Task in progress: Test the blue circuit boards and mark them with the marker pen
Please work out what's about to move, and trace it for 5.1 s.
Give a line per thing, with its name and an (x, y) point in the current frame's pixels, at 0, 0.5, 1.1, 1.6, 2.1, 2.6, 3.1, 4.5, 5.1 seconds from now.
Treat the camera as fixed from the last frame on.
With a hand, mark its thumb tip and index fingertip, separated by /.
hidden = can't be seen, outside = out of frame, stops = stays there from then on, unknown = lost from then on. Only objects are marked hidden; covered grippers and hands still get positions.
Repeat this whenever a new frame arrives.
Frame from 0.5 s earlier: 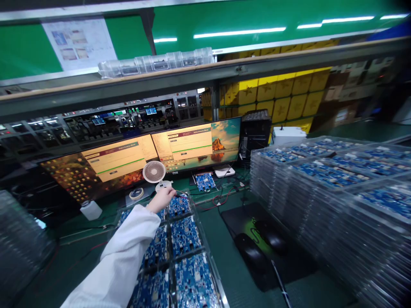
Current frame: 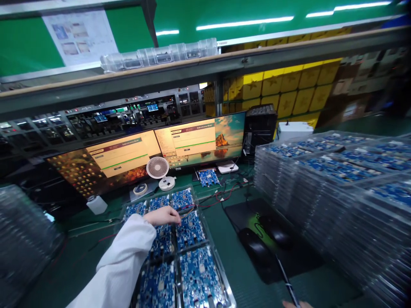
black marker pen: hidden (250, 258) (227, 225) (229, 223) (229, 226) (229, 224) (226, 222) (222, 227) (209, 240)
black marker cap: hidden (242, 237) (225, 205) (228, 208) (228, 210) (228, 211) (226, 210) (220, 213) (201, 222)
yellow test cable: (188, 211) (200, 232) (202, 226) (203, 220) (204, 221) (200, 220) stops
red and black test cable: hidden (193, 215) (193, 215) (193, 215) (193, 215) (196, 209) (187, 182) (180, 190) (181, 193)
left hand: (182, 221)/(181, 226) (192, 252)/(193, 248) (187, 235)/(191, 235) (190, 227)/(194, 225) (190, 228)/(194, 226) (188, 222)/(192, 216) (179, 180)/(179, 181) (168, 202)/(171, 200) (171, 218)/(175, 216)

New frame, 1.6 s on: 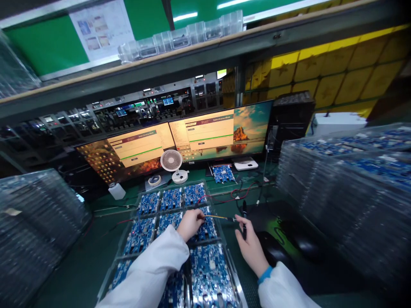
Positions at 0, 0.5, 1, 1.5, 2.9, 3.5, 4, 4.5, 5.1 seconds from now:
black marker pen: (245, 223) (244, 225) (244, 224) (241, 222) (236, 226) (221, 238) (223, 237) (223, 237) (211, 252)
black marker cap: (244, 207) (244, 209) (244, 210) (241, 208) (234, 211) (213, 218) (219, 217) (218, 217) (188, 260)
red and black test cable: (207, 199) (207, 199) (208, 206) (199, 177) (193, 184) (194, 187) (194, 189) (195, 191) (196, 194)
left hand: (202, 221)/(205, 220) (202, 223)/(206, 221) (200, 216)/(205, 210) (192, 174)/(192, 175) (181, 194)/(183, 193) (183, 211)/(187, 209) (184, 210)/(189, 209) (185, 213)/(188, 201) (191, 269)/(195, 266)
right hand: (238, 229)/(236, 219) (236, 230)/(235, 218) (236, 231)/(236, 219) (236, 234)/(233, 221) (233, 235)/(229, 225) (223, 248)/(217, 249) (223, 248)/(216, 247) (221, 246)/(212, 239) (200, 256)/(198, 261)

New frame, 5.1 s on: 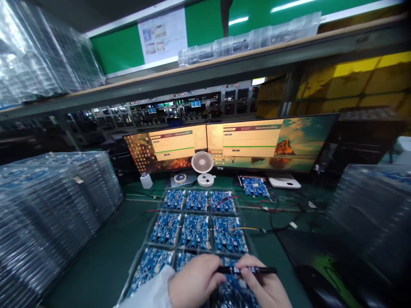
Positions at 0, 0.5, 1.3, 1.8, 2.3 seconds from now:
black marker pen: (250, 269) (208, 224) (179, 219) stops
black marker cap: (223, 269) (172, 242) (171, 240) (171, 240) (166, 234)
left hand: (226, 281)/(228, 278) (170, 246)/(173, 237) (169, 243)/(173, 237) (169, 242)/(172, 236) (163, 237)/(169, 238)
right hand: (241, 270)/(235, 275) (201, 222)/(202, 224) (172, 218)/(174, 221) (173, 216)/(176, 220) (173, 217)/(177, 221)

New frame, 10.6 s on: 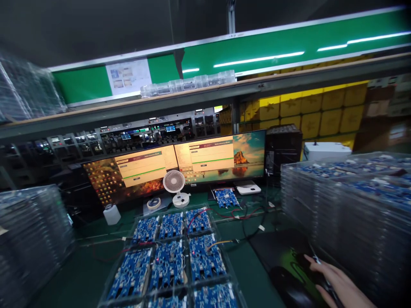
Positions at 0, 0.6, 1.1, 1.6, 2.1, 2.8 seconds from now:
black marker pen: (323, 275) (334, 271) (332, 271) (333, 272) stops
black marker cap: (312, 252) (324, 244) (323, 244) (321, 244) (320, 245) (319, 247)
right hand: (317, 282)/(308, 266) (319, 276)/(318, 263) stops

